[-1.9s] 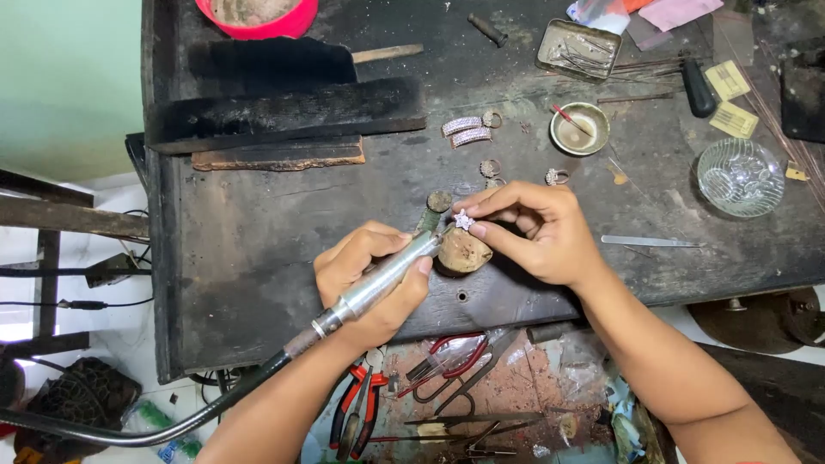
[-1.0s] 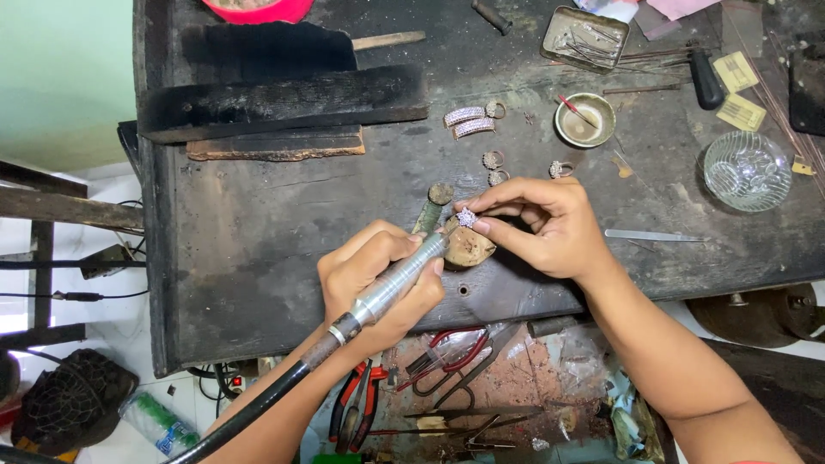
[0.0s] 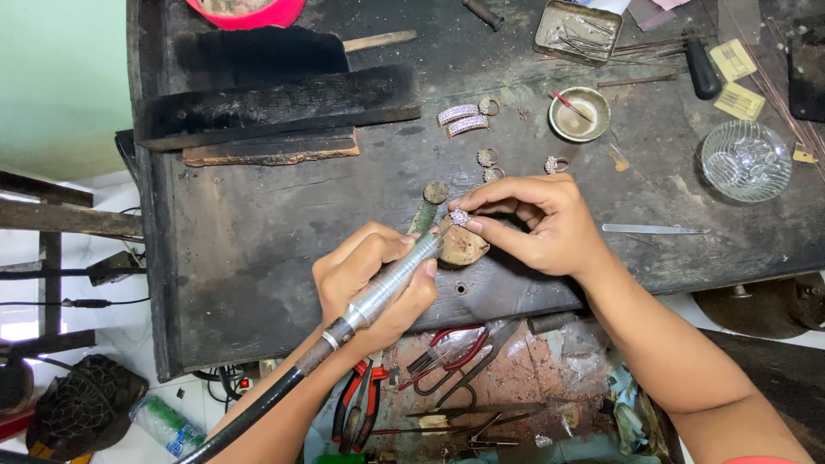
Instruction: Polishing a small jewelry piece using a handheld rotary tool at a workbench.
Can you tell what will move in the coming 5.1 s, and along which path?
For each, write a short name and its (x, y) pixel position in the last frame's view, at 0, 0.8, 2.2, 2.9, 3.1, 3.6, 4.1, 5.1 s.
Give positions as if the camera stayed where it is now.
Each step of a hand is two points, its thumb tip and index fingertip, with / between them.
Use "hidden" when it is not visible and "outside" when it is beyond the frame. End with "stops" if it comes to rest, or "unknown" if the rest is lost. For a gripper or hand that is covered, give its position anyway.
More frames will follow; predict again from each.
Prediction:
silver rotary tool handpiece with flexible shaft: (384, 287) (383, 288) (383, 291) (387, 264) (392, 252) (400, 256) (420, 262) (424, 278)
left hand: (429, 256)/(409, 260) (426, 254)/(408, 260) (428, 256)/(410, 262) (433, 238)/(407, 238) (439, 231)/(406, 234) (446, 229)/(410, 243) (454, 229)/(424, 254) (447, 241)/(427, 263)

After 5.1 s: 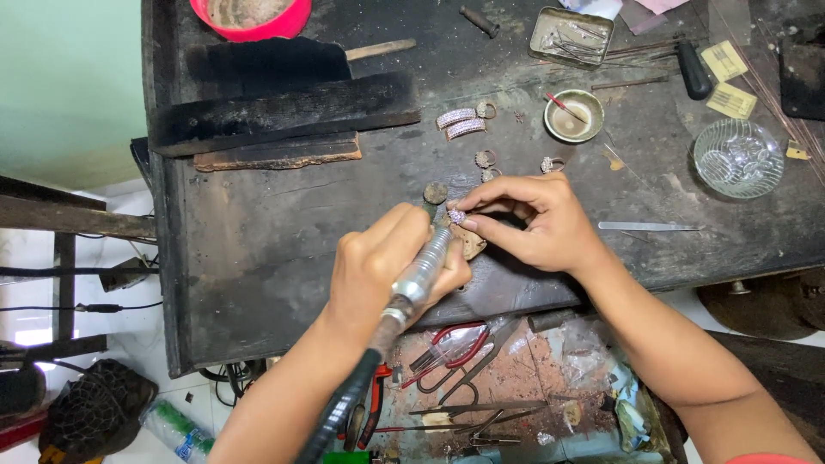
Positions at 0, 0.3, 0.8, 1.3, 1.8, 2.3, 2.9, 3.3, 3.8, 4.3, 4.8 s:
silver rotary tool handpiece with flexible shaft: (421, 272) (335, 238) (370, 213) (349, 237) (389, 287) (377, 274) (373, 266) (373, 265) (371, 251) (378, 244) (401, 244)
ring with star-shaped gem cluster: (456, 217) (455, 216) (448, 194) (452, 198) (457, 213) stops
left hand: (443, 237)/(424, 258) (381, 207)/(362, 228) (402, 199)/(388, 207) (395, 206)/(381, 216) (430, 257)/(412, 258) (419, 239)/(404, 248) (418, 235)/(401, 241) (418, 237)/(401, 241) (418, 227)/(401, 228) (428, 224)/(404, 227) (441, 218)/(409, 234)
right hand: (462, 218)/(462, 206) (464, 218)/(460, 203) (468, 199)/(463, 183) (464, 200)/(458, 182) (465, 216)/(455, 200) stops

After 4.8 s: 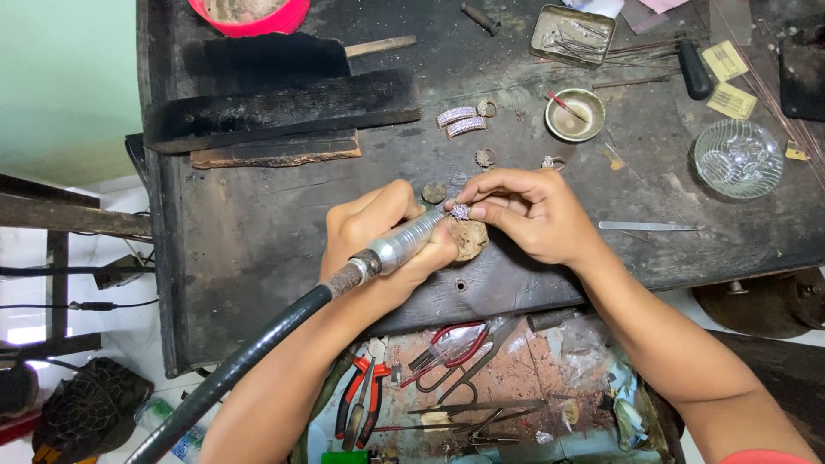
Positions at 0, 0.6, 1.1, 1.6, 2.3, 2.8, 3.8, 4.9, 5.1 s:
silver rotary tool handpiece with flexible shaft: (402, 242) (366, 240) (401, 269) (396, 289) (409, 302) (410, 302) (403, 282) (414, 284) (416, 284)
left hand: (444, 216)/(411, 233) (421, 220)/(398, 229) (442, 242)/(421, 244) (436, 257)/(419, 258) (445, 265)/(430, 263) (447, 267)/(433, 264) (444, 249)/(421, 256) (447, 248)/(430, 255) (453, 251)/(433, 258)
right hand: (468, 209)/(458, 195) (470, 209)/(459, 194) (467, 215)/(460, 198) (462, 219)/(466, 214) (459, 213)/(458, 210) (455, 216)/(456, 213) (464, 219)/(467, 212) stops

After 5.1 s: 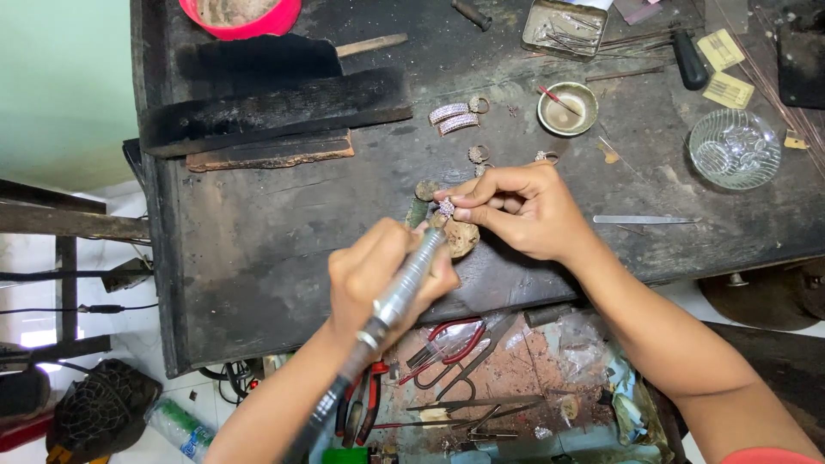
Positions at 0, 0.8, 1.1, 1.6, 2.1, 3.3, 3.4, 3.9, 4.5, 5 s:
silver rotary tool handpiece with flexible shaft: (406, 281) (364, 274) (366, 272) (364, 265) (368, 264) (398, 271) (387, 273) (380, 264) (382, 259) (387, 288)
left hand: (442, 248)/(423, 255) (409, 237)/(393, 242) (409, 238)/(394, 241) (407, 233)/(393, 236) (409, 230)/(394, 233) (431, 232)/(413, 246) (431, 232)/(407, 244) (425, 232)/(402, 238) (431, 228)/(402, 235) (428, 256)/(410, 252)
right hand: (455, 217)/(457, 209) (453, 211)/(444, 182) (446, 217)/(444, 188) (450, 220)/(449, 190) stops

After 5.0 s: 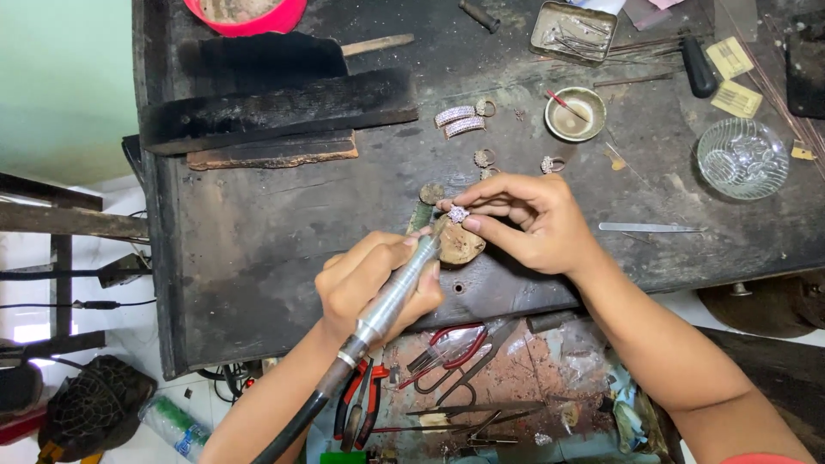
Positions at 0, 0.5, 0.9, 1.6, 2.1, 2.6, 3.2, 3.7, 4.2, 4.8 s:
silver rotary tool handpiece with flexible shaft: (392, 295) (385, 288) (384, 285) (400, 268) (411, 270) (395, 297) (401, 298) (401, 299) (395, 287) (400, 256)
left hand: (434, 263)/(416, 258) (430, 261)/(410, 256) (431, 256)/(409, 255) (435, 236)/(414, 245) (440, 239)/(421, 253) (438, 267)/(419, 262) (436, 268)/(421, 262) (440, 269)/(423, 260) (438, 254)/(422, 255) (439, 230)/(415, 238)
right hand: (463, 220)/(457, 198) (461, 225)/(459, 205) (459, 226)/(460, 206) (461, 225)/(461, 207) (457, 226)/(457, 207) (462, 222)/(460, 208) (454, 221)/(456, 214) (456, 221)/(460, 211) (454, 220)/(460, 216) (454, 223)/(463, 220)

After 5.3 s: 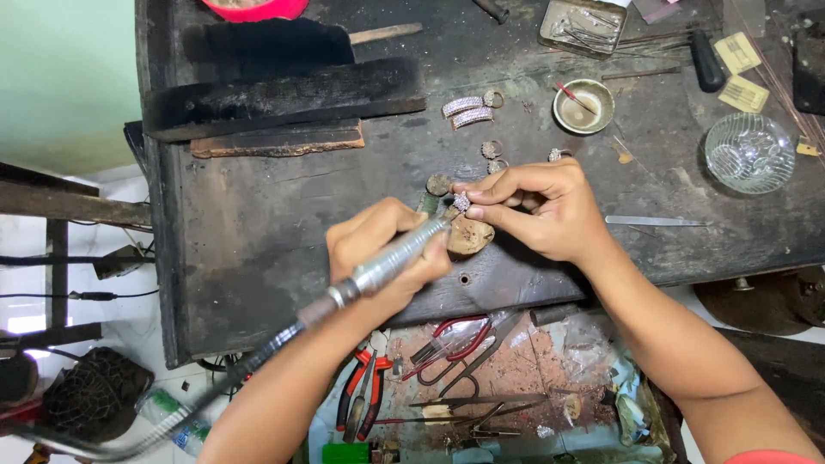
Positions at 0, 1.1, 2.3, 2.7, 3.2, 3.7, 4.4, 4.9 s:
silver rotary tool handpiece with flexible shaft: (391, 262) (410, 265) (377, 262) (373, 257) (375, 258) (377, 263) (389, 273) (407, 279)
left hand: (442, 228)/(421, 232) (443, 230)/(428, 241) (422, 229)/(405, 235) (418, 222)/(403, 233) (422, 223)/(403, 235) (423, 230)/(405, 241) (433, 239)/(414, 246) (442, 243)/(421, 250)
right hand: (464, 210)/(472, 206) (460, 213)/(468, 205) (463, 216)/(464, 191) stops

